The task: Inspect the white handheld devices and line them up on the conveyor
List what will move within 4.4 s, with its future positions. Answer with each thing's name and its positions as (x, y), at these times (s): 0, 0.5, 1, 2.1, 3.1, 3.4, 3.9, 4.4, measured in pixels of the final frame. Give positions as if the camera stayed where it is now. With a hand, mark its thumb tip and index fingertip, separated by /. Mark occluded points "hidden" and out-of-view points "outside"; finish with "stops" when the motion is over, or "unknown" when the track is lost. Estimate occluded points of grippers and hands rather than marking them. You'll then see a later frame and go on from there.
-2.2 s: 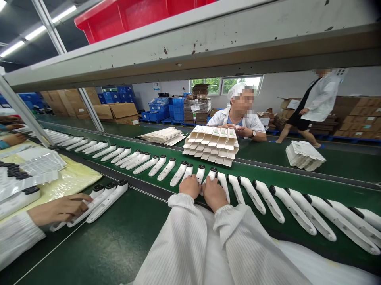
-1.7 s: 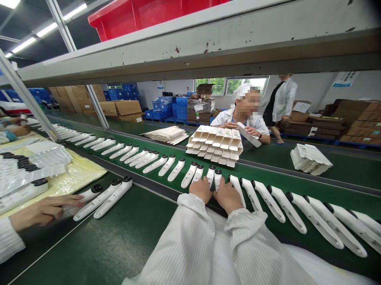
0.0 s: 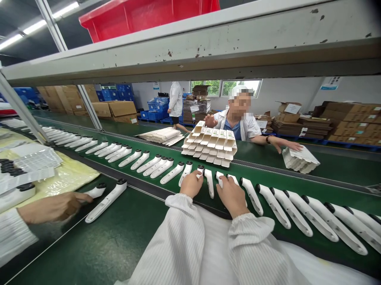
white handheld thermometer: (237, 188) (249, 196) hidden hidden hidden hidden hidden hidden
white handheld thermometer: (221, 184) (234, 193) (234, 193) hidden hidden hidden hidden hidden
white handheld thermometer: (198, 177) (204, 181) (209, 184) hidden hidden hidden hidden hidden
white handheld thermometer: (186, 173) (194, 177) (202, 180) hidden hidden hidden hidden hidden
white handheld thermometer: (172, 173) (172, 173) (172, 173) (206, 185) hidden hidden hidden hidden
white handheld thermometer: hidden hidden (175, 173) (192, 179) (215, 183) hidden hidden hidden
white handheld thermometer: hidden hidden hidden hidden (190, 177) (190, 177) (216, 187) (227, 186)
white handheld thermometer: hidden hidden hidden hidden (177, 173) (198, 177) (205, 180) (213, 182)
left hand: (201, 178)/(201, 174) (195, 186)/(190, 178) (204, 187)/(199, 180) (199, 185)/(204, 186) (207, 182)/(210, 178) (197, 175)/(199, 174) (208, 192)/(211, 190) (212, 190)/(208, 184)
right hand: (219, 185)/(219, 180) (199, 190)/(200, 187) (214, 190)/(216, 179) (206, 189)/(208, 184) (225, 189)/(221, 181) (238, 190)/(230, 181) (224, 183)/(219, 177) (223, 194)/(229, 180)

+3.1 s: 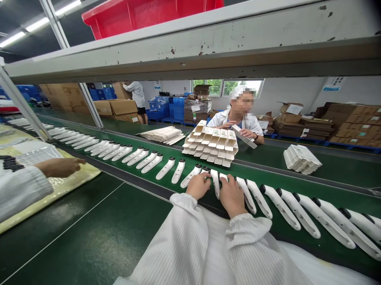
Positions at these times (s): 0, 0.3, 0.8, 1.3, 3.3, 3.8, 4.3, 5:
white handheld thermometer: (190, 177) (190, 177) (216, 186) (227, 185) (232, 190) stops
white handheld thermometer: (178, 172) (198, 177) (205, 179) (214, 181) (232, 191) stops
white handheld thermometer: hidden hidden hidden (197, 177) (197, 177) (205, 181) (217, 184) (231, 185)
white handheld thermometer: hidden hidden hidden (186, 175) (186, 175) (196, 176) (205, 179) (221, 184)
white handheld thermometer: hidden hidden hidden hidden hidden hidden (191, 175) (204, 175)
left hand: (208, 181)/(211, 178) (198, 174)/(200, 173) (208, 192)/(211, 189) (212, 189)/(208, 184) (210, 192)/(212, 193) (197, 181)/(194, 174) (206, 190)/(201, 182) (206, 176)/(208, 174)
right hand: (225, 189)/(222, 181) (238, 190)/(230, 181) (225, 183)/(220, 176) (223, 193)/(230, 179) (208, 186)/(202, 181) (204, 190)/(202, 182) (215, 191)/(223, 181) (226, 180)/(227, 173)

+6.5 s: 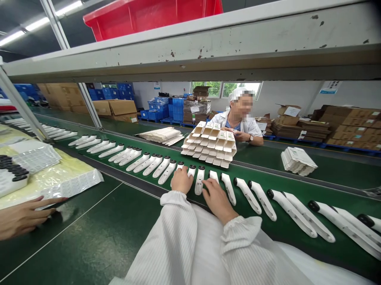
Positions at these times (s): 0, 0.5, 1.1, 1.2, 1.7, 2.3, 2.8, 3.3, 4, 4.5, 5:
white handheld thermometer: (199, 180) (210, 182) (221, 185) (223, 186) hidden hidden hidden hidden hidden hidden hidden
white handheld thermometer: (189, 177) (198, 180) (208, 185) (208, 185) (208, 185) hidden hidden hidden hidden hidden hidden
white handheld thermometer: hidden (184, 177) (194, 181) (196, 182) (204, 182) (215, 184) hidden hidden hidden hidden hidden
white handheld thermometer: hidden hidden hidden (187, 177) (194, 181) (202, 181) hidden hidden hidden hidden hidden
white handheld thermometer: hidden hidden hidden hidden hidden hidden (226, 187) (236, 191) hidden hidden hidden
white handheld thermometer: hidden hidden hidden hidden hidden hidden (214, 184) (221, 186) hidden hidden hidden
white handheld thermometer: hidden hidden hidden hidden hidden hidden (203, 181) (212, 182) (225, 185) (232, 190) hidden
white handheld thermometer: hidden hidden hidden hidden hidden hidden (197, 179) (197, 179) (215, 183) (224, 187) hidden
white handheld thermometer: hidden hidden hidden hidden hidden hidden hidden hidden (206, 183) (206, 183) (218, 185)
white handheld thermometer: hidden hidden hidden hidden hidden hidden hidden hidden (197, 182) (197, 182) (211, 184)
left hand: (191, 176)/(189, 170) (200, 190)/(194, 182) (191, 169)/(194, 169) (186, 170)/(189, 170) (192, 185)/(190, 180) (206, 189)/(199, 182) (227, 202)/(217, 188) (214, 196)/(214, 196) (217, 197)/(209, 188) (231, 201)/(222, 184) (212, 192)/(205, 184)
right hand: (205, 190)/(201, 182) (208, 191)/(215, 182) (224, 180)/(219, 178) (221, 181)/(216, 180) (203, 196)/(199, 196) (216, 194)/(218, 187) (233, 204)/(232, 194) (220, 195)/(224, 188) (222, 192)/(227, 187) (238, 195)/(239, 188) (216, 191)/(220, 185)

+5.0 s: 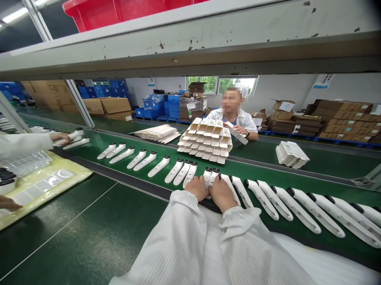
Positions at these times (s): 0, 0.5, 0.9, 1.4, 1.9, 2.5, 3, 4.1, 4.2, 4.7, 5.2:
white handheld thermometer: (213, 180) (223, 182) (231, 190) (239, 188) hidden hidden hidden hidden hidden hidden hidden
white handheld thermometer: (205, 180) (213, 181) (212, 181) (231, 189) hidden hidden hidden hidden hidden hidden hidden
white handheld thermometer: hidden (201, 178) (201, 178) (214, 177) (223, 182) (232, 184) hidden hidden hidden hidden hidden
white handheld thermometer: hidden (193, 176) (193, 176) (193, 176) (214, 179) (218, 181) hidden hidden hidden hidden hidden
white handheld thermometer: hidden hidden hidden hidden (204, 177) (204, 177) (216, 179) hidden hidden hidden hidden
white handheld thermometer: hidden hidden hidden hidden (192, 176) (192, 176) (208, 177) hidden hidden hidden hidden
white handheld thermometer: hidden hidden hidden hidden hidden (183, 172) (183, 172) (203, 175) (206, 175) (210, 177) (221, 181)
white handheld thermometer: hidden hidden hidden hidden hidden (172, 169) (172, 169) (191, 174) (193, 174) (198, 176) (206, 180)
white handheld thermometer: hidden hidden hidden hidden hidden hidden hidden (170, 170) (170, 170) (170, 170) (187, 173)
left hand: (208, 188)/(201, 180) (217, 192)/(216, 182) (217, 194)/(216, 188) (217, 180)/(220, 177) (215, 188)/(213, 182) (222, 193)/(217, 180) (206, 188)/(201, 178) (193, 177)/(186, 170) (196, 181)/(191, 172) (199, 185)/(194, 181) (198, 176)/(196, 168)
right hand: (213, 187)/(216, 181) (218, 184)/(219, 180) (229, 195)/(232, 183) (229, 180)/(228, 173) (220, 187)/(219, 185) (234, 192)/(237, 189) (211, 187)/(210, 182) (198, 188)/(195, 183) (200, 185)/(199, 186) (211, 188)/(217, 184) (227, 189)/(223, 180)

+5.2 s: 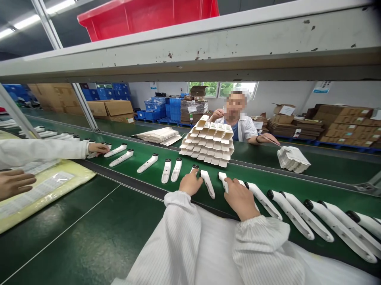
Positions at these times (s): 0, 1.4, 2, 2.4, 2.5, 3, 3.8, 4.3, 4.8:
white handheld thermometer: (192, 176) (235, 192) hidden hidden hidden hidden hidden hidden hidden
white handheld thermometer: (176, 170) (214, 186) (228, 187) hidden hidden hidden hidden hidden hidden
white handheld thermometer: (166, 172) (196, 175) (209, 185) (218, 185) (219, 185) (224, 188) hidden hidden hidden
white handheld thermometer: (147, 164) (147, 164) (194, 177) (200, 179) (199, 180) (209, 185) hidden hidden hidden
white handheld thermometer: hidden (171, 170) (171, 170) (171, 170) (171, 170) (192, 175) (203, 188) hidden hidden
white handheld thermometer: hidden hidden hidden hidden hidden (159, 176) (159, 176) (159, 176) (170, 184)
left hand: (200, 179)/(199, 171) (197, 185)/(195, 178) (202, 182)/(201, 175) (203, 186)/(197, 181) (203, 186)/(198, 181) (196, 177)/(195, 173) (209, 191)/(204, 179) (206, 192)/(206, 184) (197, 185)/(191, 176)
right hand: (230, 193)/(226, 183) (216, 193)/(219, 180) (226, 188)/(226, 179) (217, 184)/(212, 182) (218, 183)/(214, 181) (219, 182)/(214, 181) (215, 188)/(214, 183) unknown

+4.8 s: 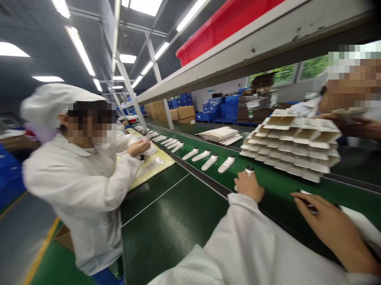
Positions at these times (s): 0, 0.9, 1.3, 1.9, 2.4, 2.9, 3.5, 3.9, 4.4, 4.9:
white handheld thermometer: (244, 179) (314, 200) (335, 204) (362, 209) outside outside hidden hidden hidden hidden
white handheld thermometer: (226, 164) (226, 164) (252, 170) (288, 189) (309, 198) (332, 216) hidden hidden hidden hidden
white handheld thermometer: hidden (226, 165) (226, 165) (226, 165) (226, 165) (257, 178) (311, 188) (336, 199) (358, 208) (369, 215)
white handheld thermometer: hidden hidden hidden (258, 164) (258, 164) (258, 164) (258, 164) (258, 164) (275, 180) (342, 190)
left hand: (264, 189)/(255, 177) (285, 197)/(283, 190) (247, 178)/(244, 172) (287, 202)/(275, 187) (272, 185)/(271, 182) (252, 184)/(252, 176) (292, 175)/(307, 186) (313, 190)/(310, 185) (261, 188)/(261, 176) (296, 186)/(305, 186)

